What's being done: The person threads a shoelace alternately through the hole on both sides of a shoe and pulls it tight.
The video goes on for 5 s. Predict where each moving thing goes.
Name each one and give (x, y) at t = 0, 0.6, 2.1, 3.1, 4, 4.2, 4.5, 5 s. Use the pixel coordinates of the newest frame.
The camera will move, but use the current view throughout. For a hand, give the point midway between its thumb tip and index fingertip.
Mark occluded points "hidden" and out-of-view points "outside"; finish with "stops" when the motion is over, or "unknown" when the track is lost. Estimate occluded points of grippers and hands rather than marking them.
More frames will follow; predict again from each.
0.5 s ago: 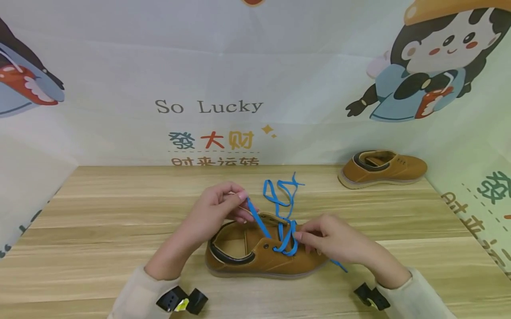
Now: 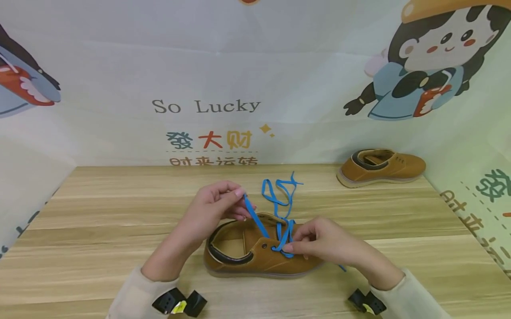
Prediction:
blue shoelace: (278, 236) (277, 235) (271, 234) (273, 235) (282, 234) (285, 233) (295, 228) (319, 215)
left hand: (241, 192) (238, 189) (222, 178) (228, 185) (251, 220) (250, 221) (249, 222) (255, 218)
right hand: (282, 246) (284, 249) (283, 244) (281, 243) (286, 201) (293, 200) (307, 188) (355, 157)

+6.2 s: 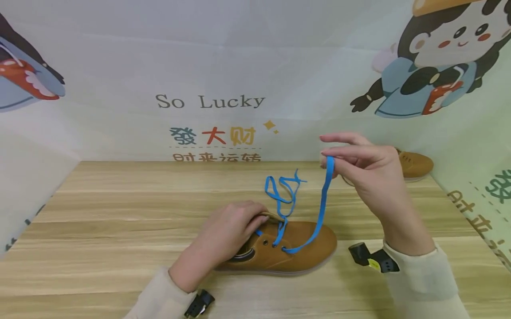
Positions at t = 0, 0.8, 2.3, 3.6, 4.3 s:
blue shoelace: (317, 226) (296, 226) (289, 229) stops
left hand: (262, 213) (262, 213) (260, 212) (265, 223) (253, 220)
right hand: (312, 160) (280, 185) (265, 198) (267, 210) (274, 206)

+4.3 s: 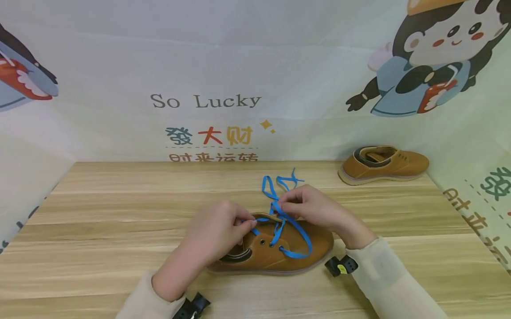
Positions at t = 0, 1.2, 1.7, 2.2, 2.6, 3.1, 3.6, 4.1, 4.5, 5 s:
blue shoelace: (283, 229) (267, 222) (257, 220) (254, 225) (261, 226) (262, 225) (265, 226) (265, 225) (262, 223) (254, 223)
left hand: (250, 220) (184, 212) (158, 206) (174, 197) (212, 203) (221, 219) (230, 214) (232, 214) (212, 216) (180, 230)

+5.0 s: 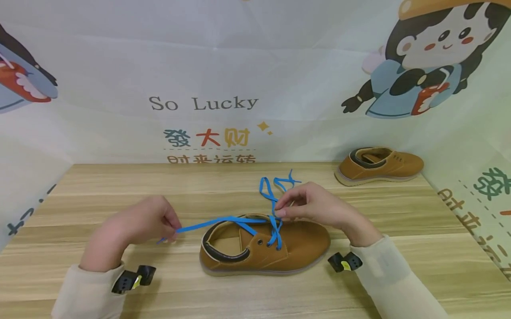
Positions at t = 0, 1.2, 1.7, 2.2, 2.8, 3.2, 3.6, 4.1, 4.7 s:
blue shoelace: (252, 223) (257, 222) (258, 222) (261, 221) (261, 220) (260, 229) (261, 244) stops
left hand: (178, 231) (253, 217) (254, 222) (255, 228) (250, 233) (248, 245) (248, 243) (248, 242) (249, 239)
right hand: (270, 210) (259, 240) (259, 241) (260, 239) (260, 250) (258, 259) (245, 292) outside outside

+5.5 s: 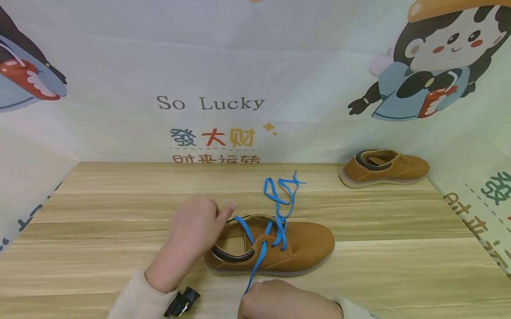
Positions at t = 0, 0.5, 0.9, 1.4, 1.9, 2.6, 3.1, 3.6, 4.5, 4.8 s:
left hand: (224, 212) (228, 215) (235, 206) (243, 204) (251, 223) (249, 229) (251, 226) (252, 210) stops
right hand: outside (237, 299) (252, 232) (259, 211) (257, 211) (257, 213) (256, 210) (257, 208) (256, 210) (256, 203)

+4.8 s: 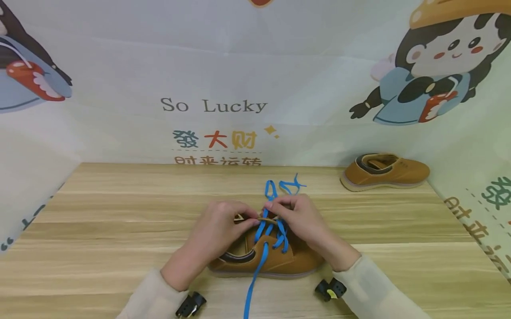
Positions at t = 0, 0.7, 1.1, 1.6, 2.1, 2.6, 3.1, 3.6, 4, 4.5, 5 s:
brown leather shoe: (270, 251) (271, 251) (271, 251) (270, 251) (270, 251) (266, 251) (232, 244) (191, 220) (178, 207) (180, 194) (184, 194)
left hand: (253, 215) (254, 216) (253, 215) (253, 216) (253, 217) (250, 216) (221, 208) (184, 188) (174, 177) (176, 169) (173, 170)
right hand: (258, 205) (258, 174) (268, 188) (279, 205) (285, 222) (283, 230) (260, 236) (225, 217) (216, 203) (218, 190) (239, 186)

